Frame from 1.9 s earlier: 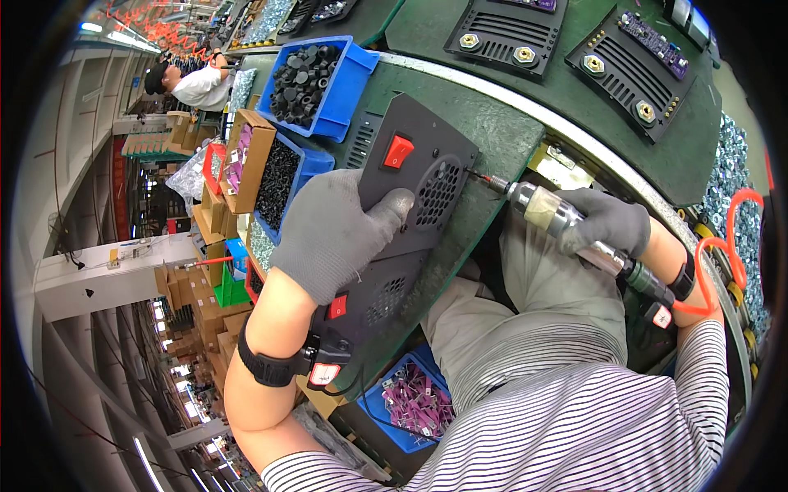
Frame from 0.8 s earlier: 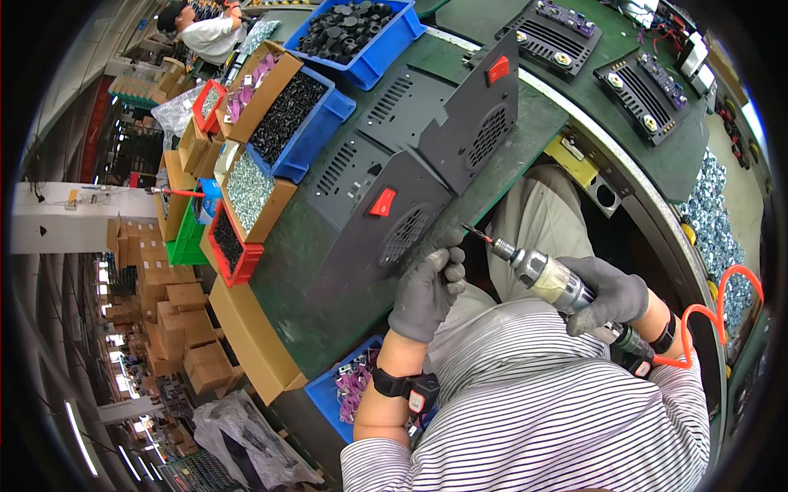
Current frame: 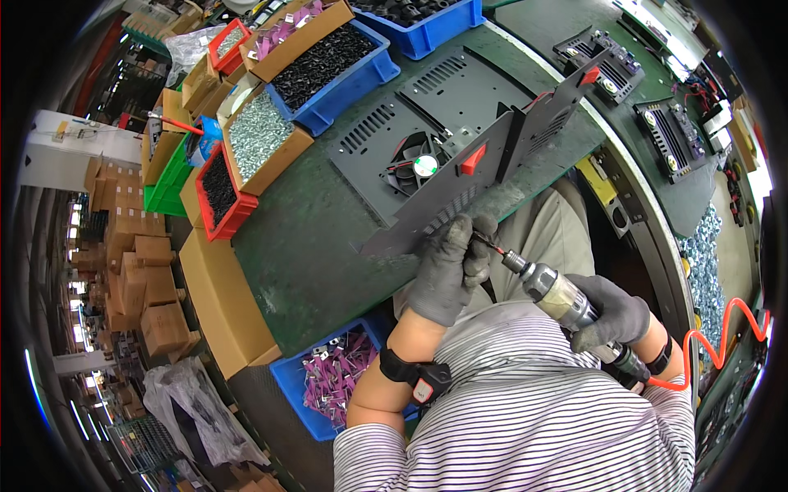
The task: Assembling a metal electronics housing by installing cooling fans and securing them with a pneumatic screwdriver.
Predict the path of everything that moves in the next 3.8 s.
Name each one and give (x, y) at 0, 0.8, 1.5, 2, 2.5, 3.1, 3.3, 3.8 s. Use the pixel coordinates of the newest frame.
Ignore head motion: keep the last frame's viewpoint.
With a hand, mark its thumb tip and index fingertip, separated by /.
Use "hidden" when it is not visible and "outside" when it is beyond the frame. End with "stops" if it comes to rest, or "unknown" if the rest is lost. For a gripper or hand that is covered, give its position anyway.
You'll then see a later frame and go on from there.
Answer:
pneumatic screwdriver: (566, 304) (576, 267) (598, 240) (601, 250) (616, 257) (611, 253) (593, 241) (573, 286)
black cooling fan: (419, 166) (419, 166) (419, 166) (428, 140) (471, 178) (476, 184) (455, 196) hidden
left hand: (460, 217)/(487, 227) (386, 255)/(405, 267) (390, 171)/(398, 153) (408, 174)/(413, 160) (473, 156)/(475, 172) (480, 164)/(483, 173) (455, 162)/(458, 161) (346, 233)/(359, 221)
right hand: (575, 354)/(546, 303) (586, 323)/(556, 270) (614, 290)/(585, 244) (614, 303)/(588, 253) (627, 308)/(602, 261) (612, 300)/(593, 246) (601, 305)/(585, 247) (582, 334)/(555, 287)

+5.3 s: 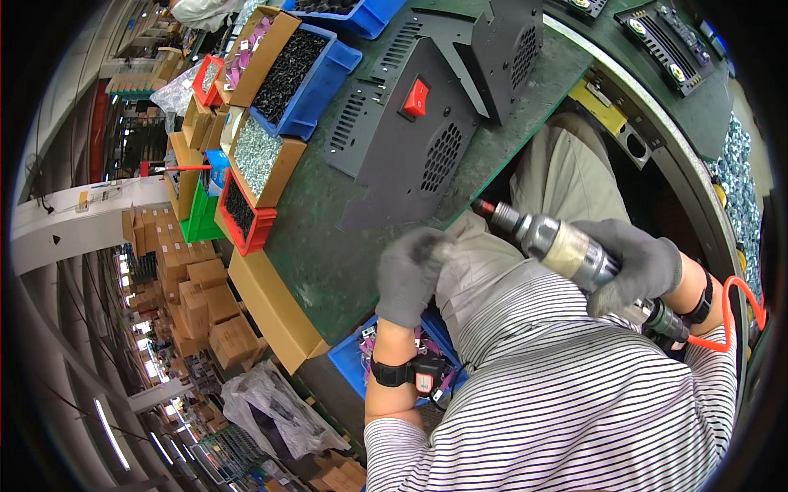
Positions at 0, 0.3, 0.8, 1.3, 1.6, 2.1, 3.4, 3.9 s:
pneumatic screwdriver: (576, 256) (564, 258) (546, 261) (547, 261) (559, 268) (548, 275) (549, 291) (553, 290)
left hand: (453, 241)/(438, 233) (446, 198)/(424, 190) (439, 202)/(424, 190) (424, 214)/(419, 201) (391, 230)/(406, 225) (392, 251)/(398, 229) (428, 236)/(444, 227) (434, 242)/(447, 229)
right hand: (590, 321)/(556, 267) (573, 317)/(537, 256) (547, 323)/(519, 257) (553, 330)/(523, 262) (565, 329)/(535, 263) (561, 334)/(529, 275) (565, 347)/(534, 291) (570, 347)/(537, 295)

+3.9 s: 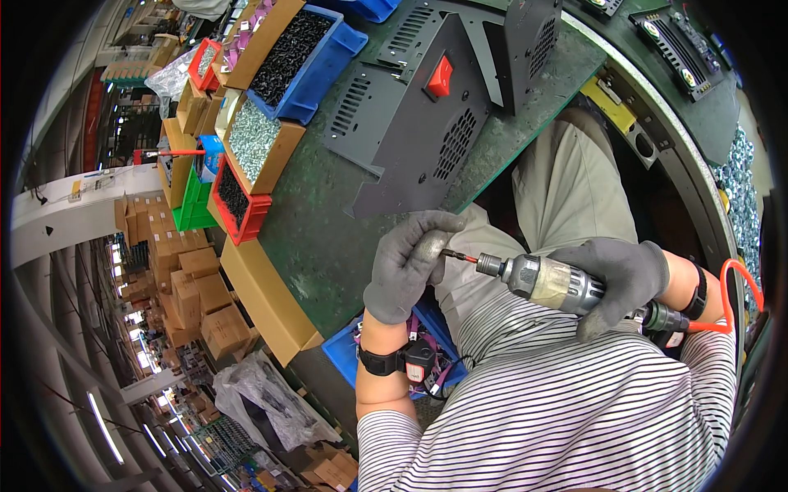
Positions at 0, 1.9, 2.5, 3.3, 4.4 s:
pneumatic screwdriver: (564, 287) (550, 234) (554, 240) (563, 275) (612, 159)
black metal housing with red switch: (409, 125) (408, 128) (414, 126) (414, 126) (405, 145)
left hand: (444, 233)/(456, 220) (393, 187)/(407, 188) (390, 234)/(404, 217) (436, 206)/(475, 211) (450, 195)/(427, 177)
right hand: (580, 345)/(547, 291) (548, 280)/(529, 242) (569, 299)/(547, 251) (582, 327)/(550, 267) (597, 236)/(569, 201)

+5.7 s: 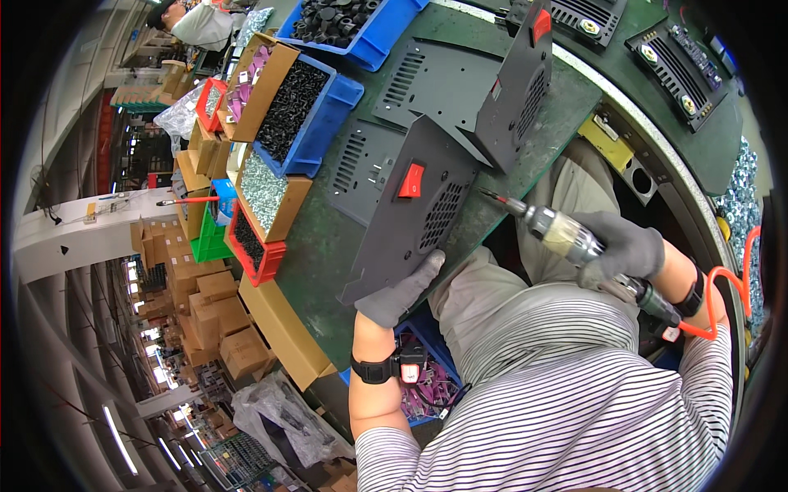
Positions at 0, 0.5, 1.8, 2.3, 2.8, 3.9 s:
pneumatic screwdriver: (576, 244) (713, 264) (677, 170) stops
black metal housing with red switch: (490, 96) (490, 96) (490, 96) (490, 96) (487, 81) (454, 111)
black metal housing with red switch: (404, 207) (397, 206) (403, 190) (403, 190) (403, 190) (301, 257)
left hand: (439, 256)/(426, 239) (431, 256)/(414, 226) (226, 153)/(247, 147) (326, 141)/(288, 122) (324, 206)/(311, 176) (276, 302)/(280, 275)
right hand: (583, 287)/(559, 245) (697, 263)/(688, 253) (619, 233)/(609, 231) (600, 114)/(587, 88) (575, 65)/(555, 55) (415, 103)/(385, 40)

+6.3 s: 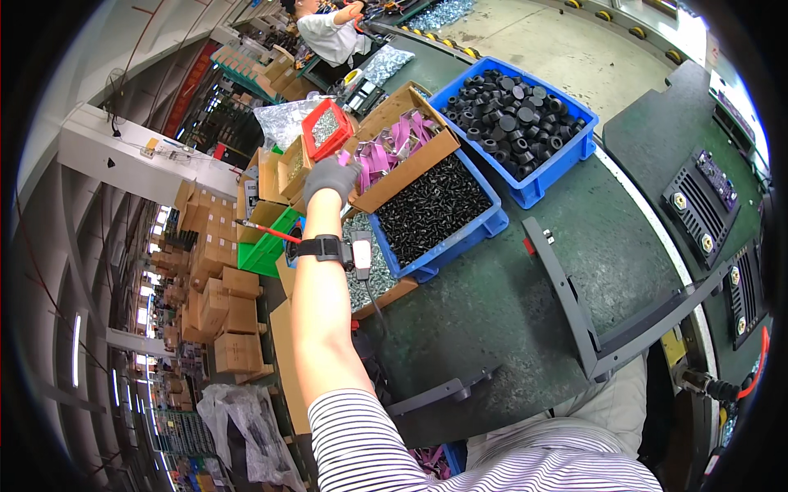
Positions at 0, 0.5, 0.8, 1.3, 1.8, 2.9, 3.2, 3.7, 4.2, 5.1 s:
purple strip with metal ends: (345, 159) (361, 166) (336, 156) (586, 107) (700, 227) (702, 220) (702, 222) (707, 201) stops
purple strip with metal ends: hidden hidden (315, 155) (560, 65) (716, 205) (720, 197) (721, 197) (730, 151) (760, 255) (745, 328)
left hand: (360, 165)/(339, 167) (357, 174)/(346, 175) (324, 155)/(318, 159) (585, 96)/(566, 86) (713, 218)/(701, 202) (716, 207)/(705, 183) (715, 206)/(705, 184) (735, 167)/(708, 141) (756, 252)/(749, 237) (748, 308)/(747, 287)

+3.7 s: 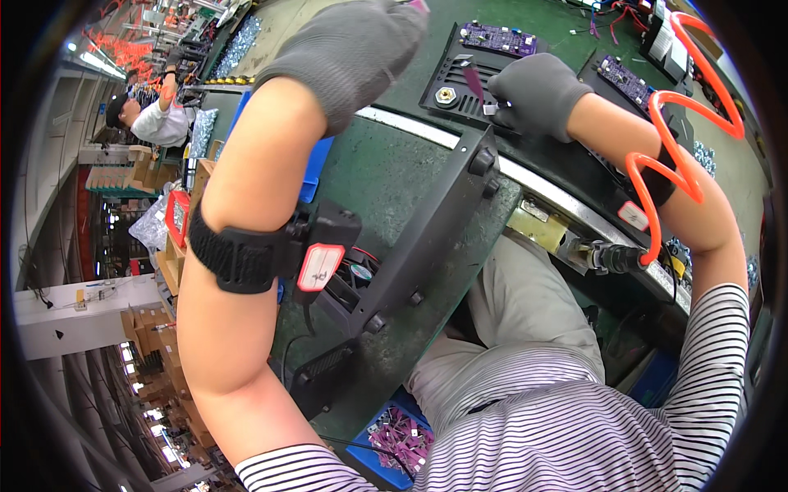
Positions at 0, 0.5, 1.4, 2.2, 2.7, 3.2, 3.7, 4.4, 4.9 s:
purple strip with metal ends: (419, 7) (556, 75) (625, 167) hidden hidden hidden hidden hidden hidden
black vented panel with purple circuit board: (616, 98) (616, 98) (616, 98) hidden hidden (613, 134) (613, 116) (713, 138) hidden
left hand: (419, 20)/(395, 23) (536, 78)/(521, 69) (612, 142)/(594, 121) (603, 144)/(602, 121) (600, 153)/(604, 124) (532, 107)/(518, 95) (267, 402)/(242, 377) (294, 404)/(276, 392) (300, 401)/(286, 399)
right hand: (506, 111)/(520, 98) (634, 118)/(618, 103) (654, 166)/(641, 148) (658, 168)/(654, 144) (650, 161)/(649, 136) (629, 149)/(629, 124) (650, 162)/(648, 144) (735, 176)/(728, 169) unknown

